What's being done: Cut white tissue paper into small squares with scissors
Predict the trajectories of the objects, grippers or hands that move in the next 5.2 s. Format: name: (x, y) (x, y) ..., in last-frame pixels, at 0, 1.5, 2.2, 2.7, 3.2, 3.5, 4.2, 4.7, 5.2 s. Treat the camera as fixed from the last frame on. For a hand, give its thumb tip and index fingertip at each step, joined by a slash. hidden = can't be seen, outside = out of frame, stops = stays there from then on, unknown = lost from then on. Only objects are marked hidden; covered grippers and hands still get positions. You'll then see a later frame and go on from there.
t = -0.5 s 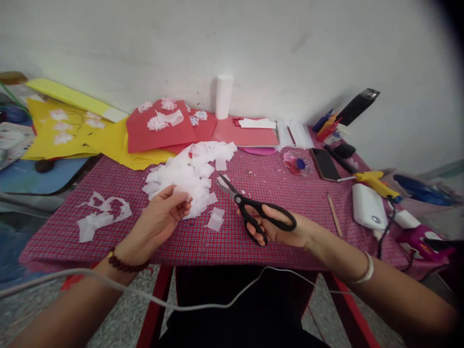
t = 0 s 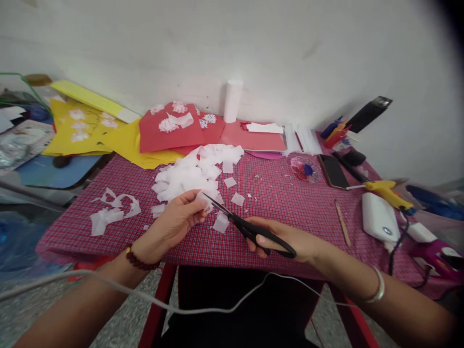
black-handled scissors: (245, 226) (279, 195) (285, 195) (284, 194) (279, 198) (280, 198) (283, 199) (271, 194) (267, 195)
white tissue strip: (183, 121) (183, 121) (183, 121) (183, 121) (183, 121) (179, 116) (235, 172) (234, 180) (231, 182)
left hand: (212, 203)/(207, 202) (190, 173)/(186, 174) (222, 140)/(221, 140) (236, 152)/(235, 148) (188, 123)/(188, 107) (188, 103)/(188, 105) (245, 168)/(238, 172) (243, 175)/(238, 182) (241, 176)/(233, 180)
right hand: (254, 242)/(241, 238) (286, 206)/(270, 200) (290, 207)/(274, 191) (288, 206)/(272, 192) (285, 211)/(269, 196) (285, 210)/(270, 194) (296, 206)/(265, 198) (276, 205)/(255, 196) (272, 202)/(253, 197)

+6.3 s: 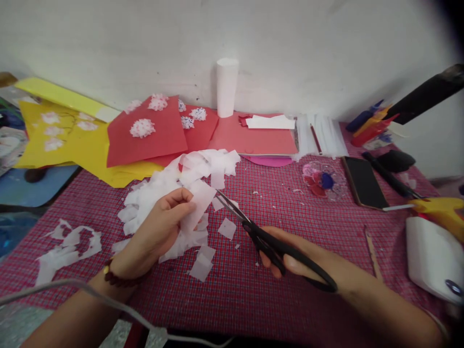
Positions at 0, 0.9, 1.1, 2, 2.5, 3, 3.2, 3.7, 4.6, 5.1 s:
black-handled scissors: (264, 239) (254, 249) (248, 253) (254, 238) (252, 236) (270, 236) (262, 247) (257, 246) (277, 247) (261, 249)
white tissue strip: (197, 205) (187, 216) (183, 227) (206, 215) (206, 218) (202, 208) (205, 211) (211, 222) (206, 203) (217, 224)
left hand: (202, 207)/(191, 207) (190, 205)/(191, 204) (194, 209)/(193, 209) (206, 213)/(198, 216) (210, 216)/(203, 213) (202, 218)/(201, 214) (205, 220)/(203, 217) (209, 222)/(202, 227) (206, 209)/(203, 220) (213, 223)/(209, 240)
right hand: (279, 264)/(257, 255) (288, 262)/(256, 275) (285, 265)/(251, 282) (264, 274)/(240, 240) (260, 258)/(243, 240) (288, 258)/(263, 246) (280, 285)/(250, 253) (269, 281)/(245, 249) (298, 261)/(278, 271) (278, 278)/(255, 262)

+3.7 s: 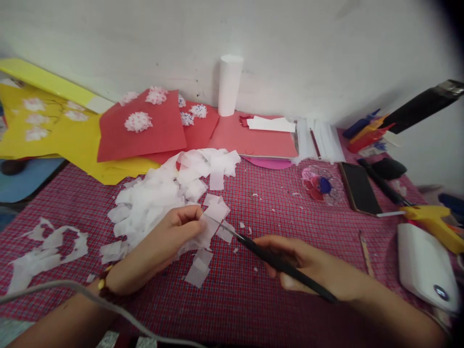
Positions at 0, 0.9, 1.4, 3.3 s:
black-handled scissors: (261, 252) (280, 253) (265, 256) (283, 276)
white tissue strip: (210, 224) (206, 204) (217, 227) hidden
left hand: (208, 224)/(200, 229) (205, 210)/(202, 222) (213, 226)/(207, 243) outside
right hand: (274, 290)/(245, 253) (301, 267)/(278, 277) (284, 288)/(256, 268) unknown

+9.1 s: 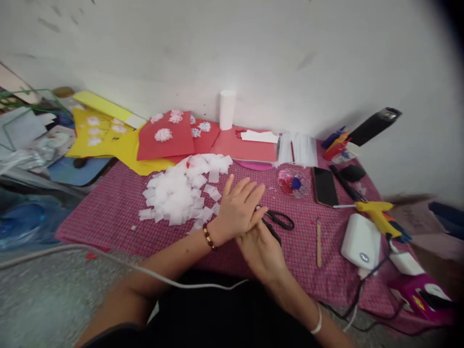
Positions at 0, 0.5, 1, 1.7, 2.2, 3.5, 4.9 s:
left hand: (270, 215)/(269, 192) (263, 234)/(274, 230) (241, 247)/(254, 243) (241, 246)/(252, 235) (239, 263)/(247, 259) (51, 245)/(60, 250) (203, 154)/(216, 154)
right hand: (251, 213)/(239, 213) (252, 223)/(256, 219) unknown

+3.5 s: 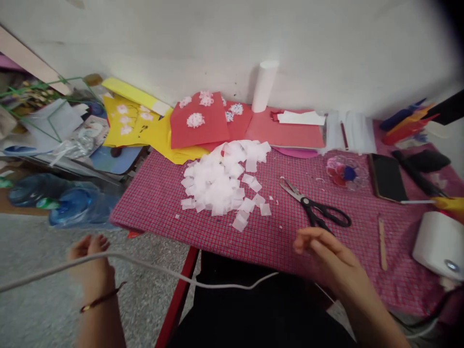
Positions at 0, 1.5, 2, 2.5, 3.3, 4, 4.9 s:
large ragged white tissue piece: hidden (251, 144) (256, 98) (260, 122) stops
left hand: (109, 229)/(116, 234) (240, 140)/(253, 139) (252, 92)/(249, 98) (255, 100)/(251, 90) (245, 122)/(247, 120) (251, 155)/(253, 150) (255, 105)/(251, 98)
right hand: (309, 239)/(299, 233) (325, 227)/(316, 208) (324, 225)/(316, 206) (329, 224)/(321, 204) (324, 224)/(320, 210) (324, 224)/(319, 211) (324, 224)/(319, 214)

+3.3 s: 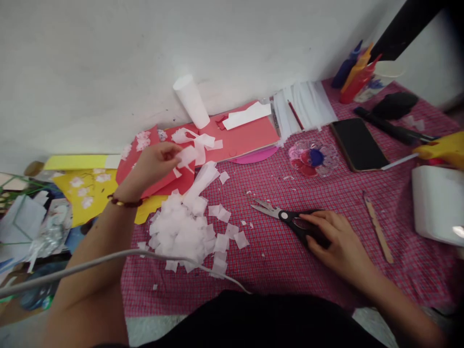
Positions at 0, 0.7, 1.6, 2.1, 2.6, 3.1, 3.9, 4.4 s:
black-handled scissors: (294, 219) (294, 219) (294, 219) (293, 221) (298, 220) (288, 254) (276, 258) (278, 247)
small white tissue offcut: (188, 157) (200, 158) stops
short white tissue strip: (208, 175) (208, 175) (208, 175) (209, 177) (202, 176) (225, 222) (233, 229) (227, 226)
left hand: (181, 161)/(184, 157) (206, 188)/(209, 179) (186, 136)/(182, 129) (206, 184)/(203, 177) (206, 183)/(199, 183) (228, 230)/(228, 227) (235, 238)/(236, 236) (229, 239)/(230, 241)
right hand: (309, 233)/(299, 219) (309, 234)/(298, 221) (309, 233)/(300, 223) (308, 233)/(300, 214) (316, 234)/(297, 209) (309, 287)/(270, 242) (286, 286)/(261, 248) (290, 267)/(270, 240)

